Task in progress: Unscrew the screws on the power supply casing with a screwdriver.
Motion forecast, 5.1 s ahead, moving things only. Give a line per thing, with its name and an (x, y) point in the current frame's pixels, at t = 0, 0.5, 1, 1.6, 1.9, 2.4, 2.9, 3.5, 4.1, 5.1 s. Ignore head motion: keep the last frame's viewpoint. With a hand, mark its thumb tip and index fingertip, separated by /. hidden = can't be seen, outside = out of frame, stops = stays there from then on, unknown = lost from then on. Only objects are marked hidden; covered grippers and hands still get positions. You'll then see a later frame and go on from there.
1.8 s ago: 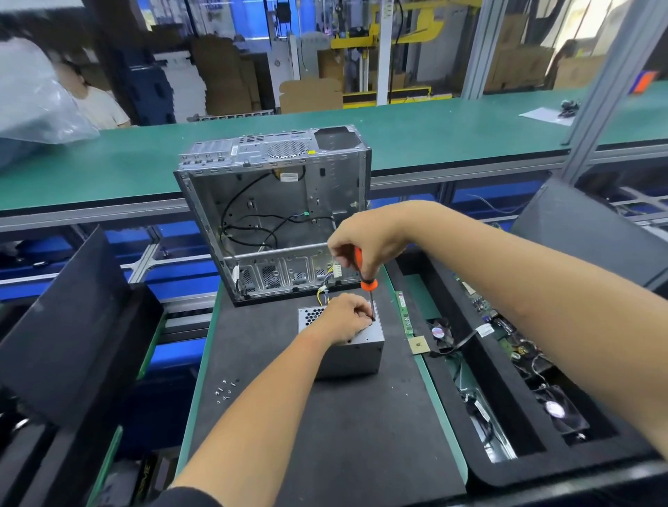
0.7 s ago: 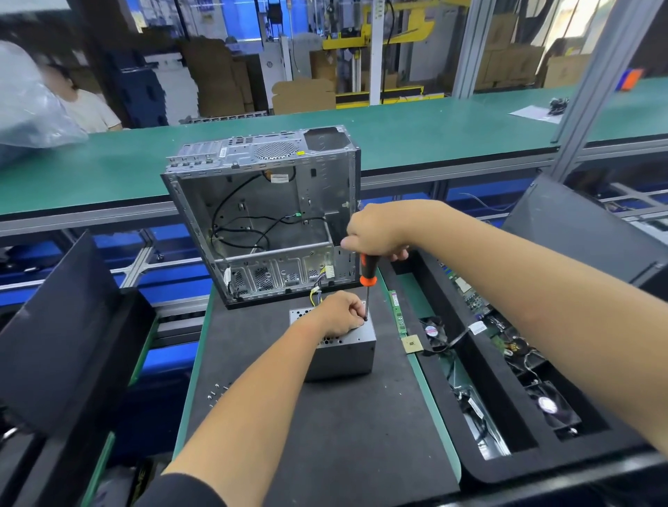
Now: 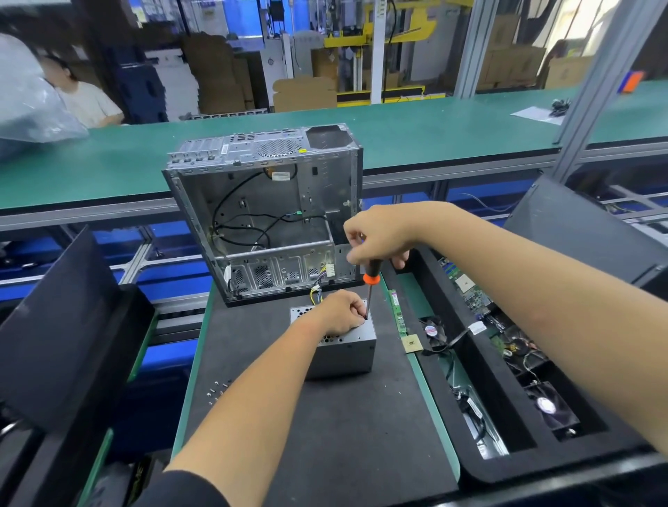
right hand: (357, 249)/(365, 248) (356, 237)/(370, 244) (355, 245)/(362, 246) (375, 262)/(362, 254) (369, 254)/(369, 247) (371, 256)/(359, 256) (380, 255)/(362, 260) (362, 260)/(361, 257) (392, 262)/(371, 265) (379, 265)/(365, 263)

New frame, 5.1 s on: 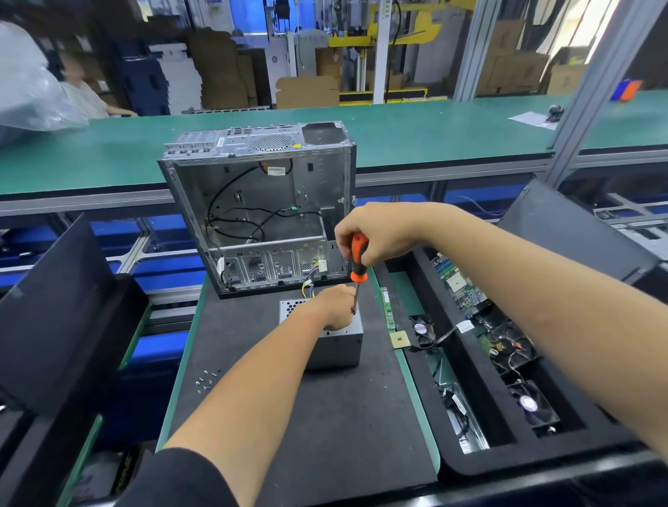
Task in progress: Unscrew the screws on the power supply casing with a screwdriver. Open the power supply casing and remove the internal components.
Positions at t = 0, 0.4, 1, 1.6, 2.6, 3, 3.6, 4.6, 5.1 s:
orange and black screwdriver: (358, 276) (364, 277) (364, 274) (320, 260) (235, 326) (238, 339) (238, 367) (229, 356) (229, 356)
small screw: hidden hidden (359, 314) (288, 293) hidden hidden hidden hidden hidden
left hand: (344, 306)/(350, 310) (347, 306)/(351, 309) (348, 314)/(356, 313) (279, 295)/(283, 292) (192, 371)/(195, 372) (180, 367)/(192, 365) (191, 357)/(201, 356) (293, 315)/(300, 327) (292, 329)/(297, 329)
right hand: (364, 258)/(351, 255) (358, 261)/(362, 253) (360, 255)/(357, 248) (325, 235)/(340, 228) (228, 324)/(236, 315) (242, 347)/(237, 359) (228, 363)/(228, 368) (340, 320)/(337, 339) (337, 321)/(334, 327)

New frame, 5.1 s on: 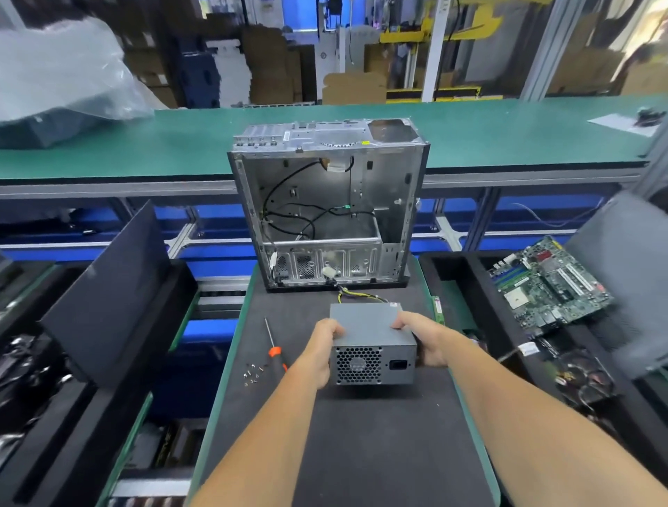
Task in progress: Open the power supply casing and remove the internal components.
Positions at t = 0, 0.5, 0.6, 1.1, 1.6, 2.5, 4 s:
power supply unit: (373, 353) (378, 376) (377, 376) (379, 375) (377, 372) (376, 372) (377, 386)
gray metal power supply cover: (369, 322) (374, 345) (373, 344) (378, 344) (376, 344) (376, 344) (374, 351)
left hand: (348, 333)/(350, 334) (346, 317)/(358, 335) (346, 317)/(358, 335) (359, 307)/(350, 321) (332, 304)/(354, 327) (346, 313)/(347, 319) (342, 320)/(347, 324)
right hand: (392, 329)/(388, 335) (387, 318)/(382, 334) (386, 316)/(383, 334) (390, 303)/(391, 329) (413, 313)/(403, 339) (405, 317)/(405, 325) (330, 311)/(358, 317)

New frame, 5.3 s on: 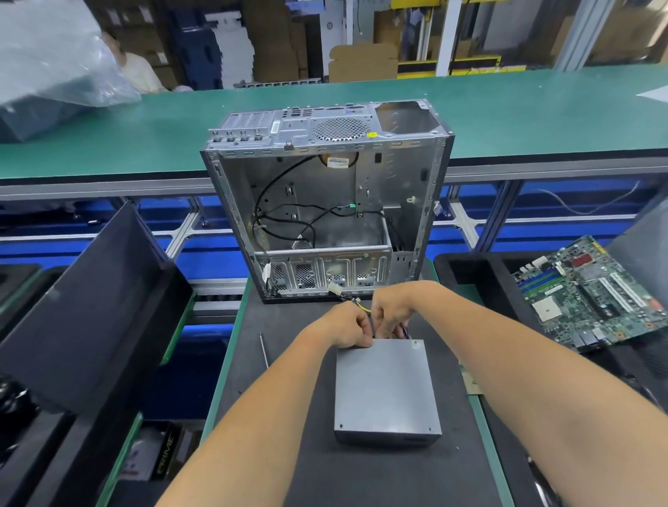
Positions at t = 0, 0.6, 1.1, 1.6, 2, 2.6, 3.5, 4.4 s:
power supply unit: (386, 436) (387, 437) (386, 449) (386, 452) hidden hidden hidden (386, 447)
gray metal power supply cover: (385, 385) (386, 387) (384, 396) (384, 398) (384, 399) (385, 400) (388, 400) (383, 380)
left hand: (369, 342)/(369, 338) (371, 356)/(367, 338) (370, 362)/(365, 347) (367, 364)/(365, 350) (365, 361)/(362, 349) (368, 363)/(364, 354) (370, 363)/(362, 349) (374, 327)/(363, 334)
right hand: (379, 335)/(379, 337) (381, 337)/(383, 336) (381, 342)/(392, 337) (380, 340)/(387, 341) (377, 341)/(390, 339) (375, 349)/(390, 345) (383, 345)/(389, 347) (382, 330)/(385, 335)

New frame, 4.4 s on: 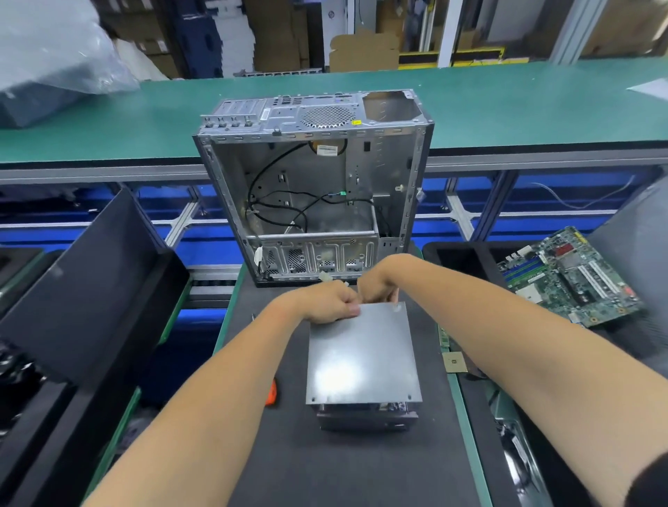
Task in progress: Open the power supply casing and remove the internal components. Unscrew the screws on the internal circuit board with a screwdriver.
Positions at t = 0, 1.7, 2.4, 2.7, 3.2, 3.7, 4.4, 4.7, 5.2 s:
orange and black screwdriver: (271, 392) (271, 392) (271, 392) (271, 392) (250, 375) (254, 377) (235, 357) (206, 330) (254, 281)
power supply unit: (365, 417) (365, 381) stops
gray metal power supply cover: (362, 353) (282, 303) (285, 313) (288, 312) (285, 312) (287, 311) (283, 318) (275, 323) (267, 317)
left hand: (355, 306)/(344, 311) (239, 306)/(233, 317) (241, 311)/(236, 327) (252, 306)/(238, 324) (257, 351)/(249, 354) (263, 349)/(254, 347) (246, 337)/(238, 342) (222, 315)/(218, 325) (273, 269)/(276, 273)
right hand: (365, 310)/(369, 316) (315, 288)/(319, 282) (322, 309)/(326, 300) (325, 309)/(330, 297) (317, 305)/(331, 310) (330, 312)/(328, 315) (324, 311)/(322, 321) (310, 317)/(312, 318) (282, 276)/(305, 284)

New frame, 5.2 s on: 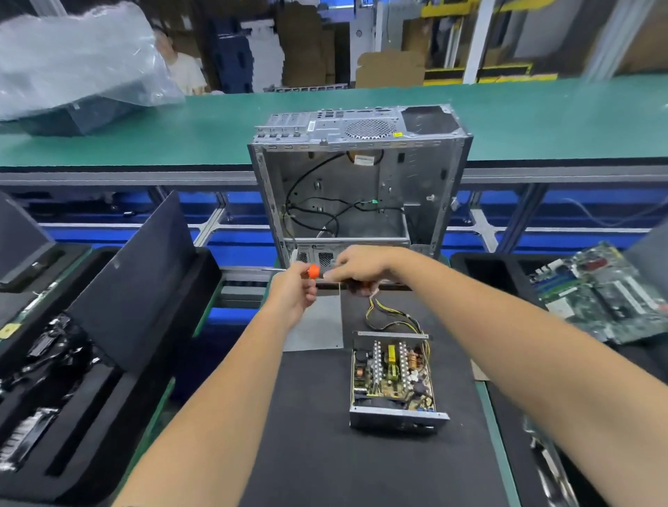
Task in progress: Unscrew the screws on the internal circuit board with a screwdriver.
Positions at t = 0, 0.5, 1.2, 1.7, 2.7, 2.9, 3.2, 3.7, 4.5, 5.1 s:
orange and black screwdriver: (314, 272) (357, 275) (353, 322) stops
left hand: (311, 268)/(315, 272) (360, 306)/(345, 325) (337, 349)/(345, 350) (348, 353)/(351, 355) stops
right hand: (322, 275)/(343, 283) (360, 261)/(368, 260) (356, 314)/(363, 312) (353, 313)/(361, 307) (350, 314)/(355, 299) (352, 314)/(363, 298) stops

